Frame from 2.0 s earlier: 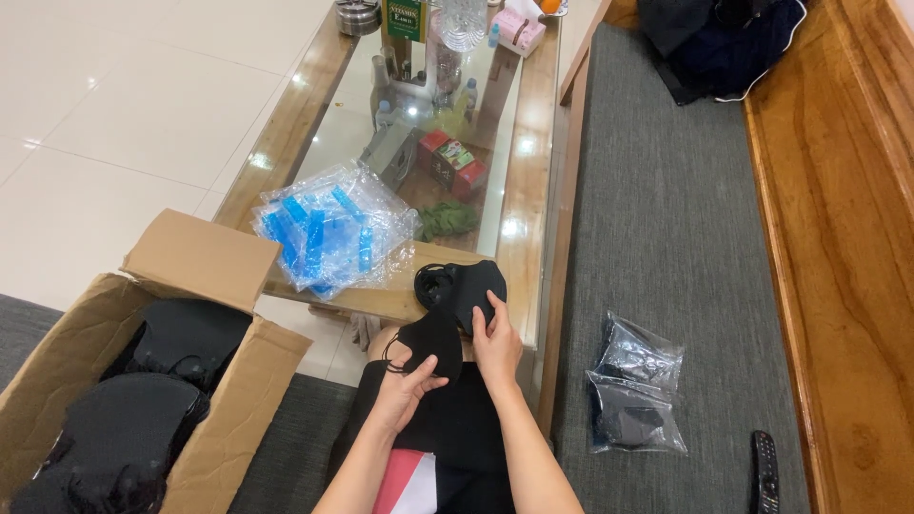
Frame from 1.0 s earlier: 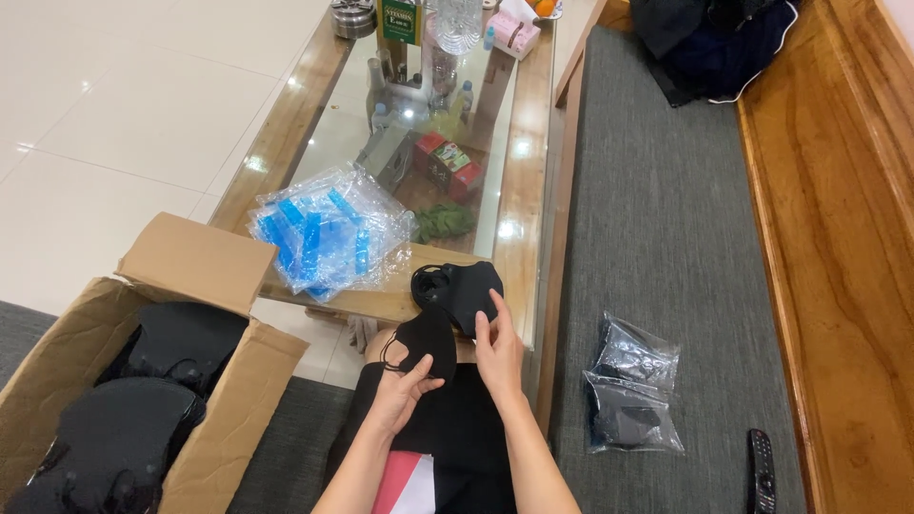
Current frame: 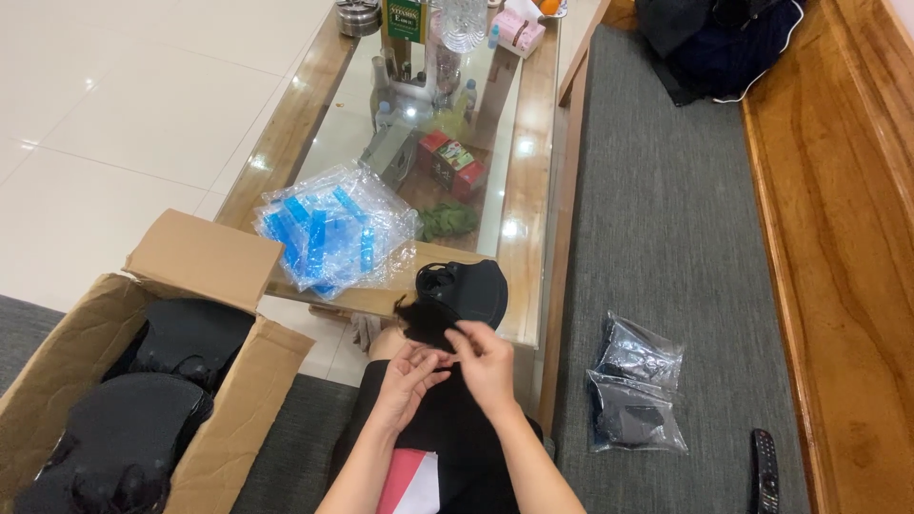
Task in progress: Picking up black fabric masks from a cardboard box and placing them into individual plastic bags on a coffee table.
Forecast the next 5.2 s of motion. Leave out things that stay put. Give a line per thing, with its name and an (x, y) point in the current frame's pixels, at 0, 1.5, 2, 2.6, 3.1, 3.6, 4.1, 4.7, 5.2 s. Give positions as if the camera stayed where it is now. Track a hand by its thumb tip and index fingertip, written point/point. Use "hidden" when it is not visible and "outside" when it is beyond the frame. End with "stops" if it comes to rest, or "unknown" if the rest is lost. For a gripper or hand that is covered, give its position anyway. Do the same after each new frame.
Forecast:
black fabric mask: (430, 323) (467, 291) hidden hidden hidden hidden hidden hidden hidden
left hand: (431, 359)/(432, 348) (431, 356)/(438, 341) (431, 357)/(438, 343) (436, 348)/(442, 334) (449, 306)/(463, 246) (456, 308)/(472, 259) (441, 315)/(471, 264) stops
right hand: (453, 336)/(453, 328) (488, 308)/(501, 291) (483, 311)/(517, 288) (477, 310)/(498, 300) (465, 309)/(483, 295) (466, 313)/(474, 298) (472, 317)/(483, 289) (472, 316)/(482, 293) (475, 320)/(483, 297)

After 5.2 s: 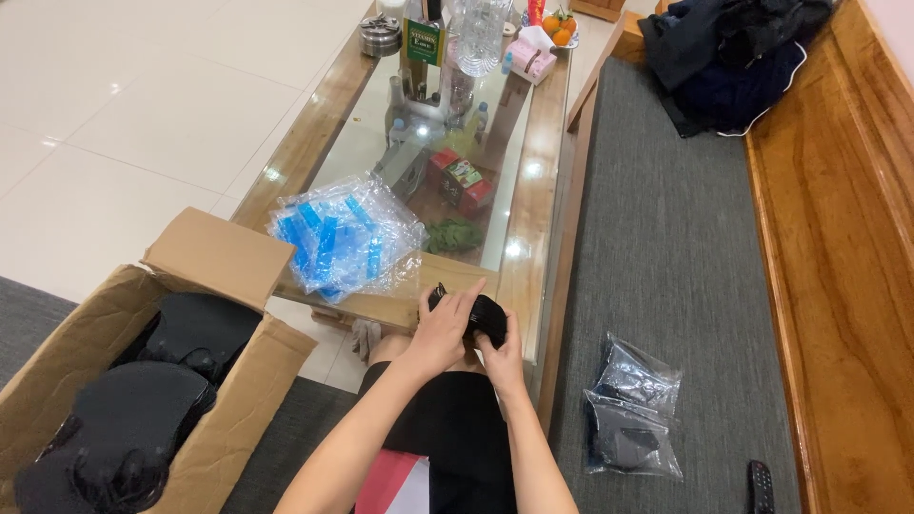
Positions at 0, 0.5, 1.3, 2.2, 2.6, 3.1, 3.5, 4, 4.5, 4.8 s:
stack of black fabric masks: (480, 317) (481, 319) (480, 320) (456, 341) (452, 340) (453, 341) (488, 329) (484, 335) stops
left hand: (448, 334)/(480, 279) (449, 333)/(485, 279) (452, 338)/(484, 280) (449, 338)/(441, 313) (440, 335)/(451, 325) (434, 329)/(456, 326) (411, 303)/(388, 271) (375, 287)/(368, 261) (374, 279)/(369, 259) (369, 275)/(360, 260)
right hand: (478, 335)/(487, 312) (474, 337)/(489, 304) (478, 337)/(491, 310) (464, 350)/(455, 339) (458, 351)/(466, 324) (459, 352)/(454, 335) (496, 339)/(492, 329) (494, 344)/(488, 336) stops

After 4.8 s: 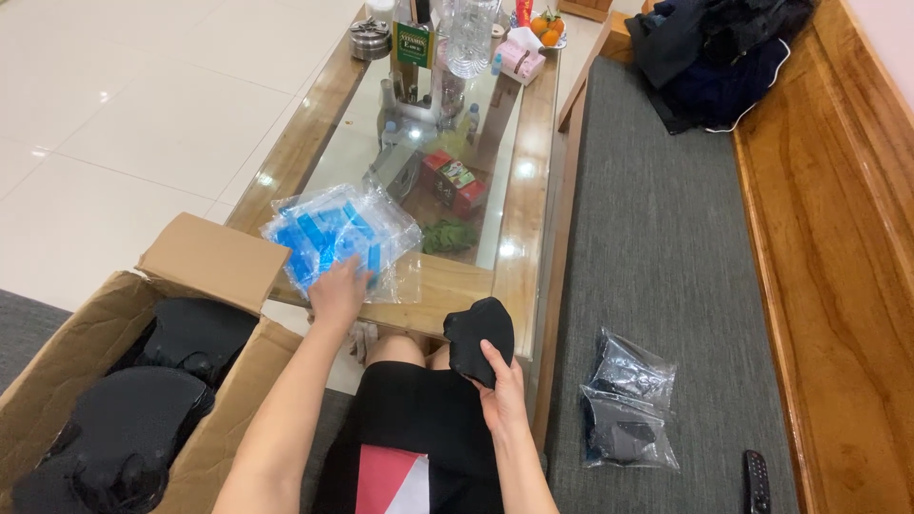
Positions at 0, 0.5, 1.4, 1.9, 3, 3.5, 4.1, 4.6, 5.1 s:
stack of black fabric masks: (478, 338) (476, 341) (512, 333) (473, 331) (474, 342) (484, 336) (486, 342) (485, 328) (494, 336)
clear plastic bag with blue strip: (366, 257) (367, 254) (419, 299) (419, 300) (434, 276) (444, 291) (457, 284) (466, 303) (475, 297)
left hand: (366, 276)/(356, 262) (355, 270)/(355, 272) (453, 328)/(443, 310) (433, 321)/(433, 316) (445, 321)/(461, 302) (456, 332)/(473, 314) (458, 340)/(484, 309) (463, 345)/(497, 321) (466, 332)/(424, 295)
right hand: (488, 347)/(482, 339) (487, 349)/(480, 341) (511, 338)/(530, 331) (470, 335)/(482, 327) (462, 343)/(479, 335) (470, 336)/(499, 330) (474, 347)/(486, 336) (485, 339)/(494, 327) (500, 330)/(503, 328)

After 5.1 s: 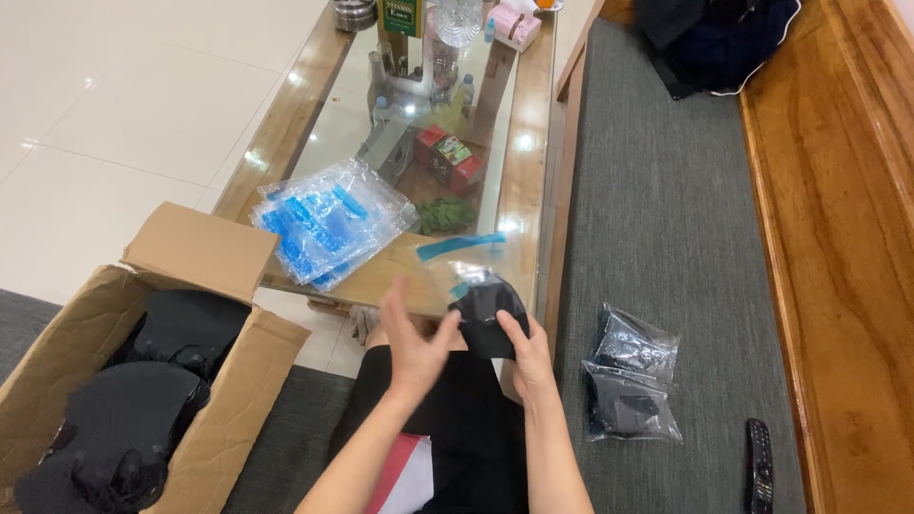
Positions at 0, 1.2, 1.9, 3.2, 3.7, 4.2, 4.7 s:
stack of black fabric masks: (490, 317) (450, 345) (459, 295) (466, 292) (471, 296) stops
clear plastic bag with blue strip: (470, 278) (450, 342) (457, 293) (465, 292) (470, 296) stops
left hand: (460, 314)/(417, 278) (448, 345)/(441, 317) (442, 314)/(416, 244) (452, 298)/(454, 276) (459, 308)/(456, 259) (464, 305)/(468, 286) (469, 295)/(467, 284)
right hand: (496, 310)/(499, 309) (453, 345)/(466, 312) (466, 319)/(495, 270) (474, 310)/(490, 280) (468, 313)/(488, 279) (469, 309)/(485, 285) (468, 307)/(484, 285)

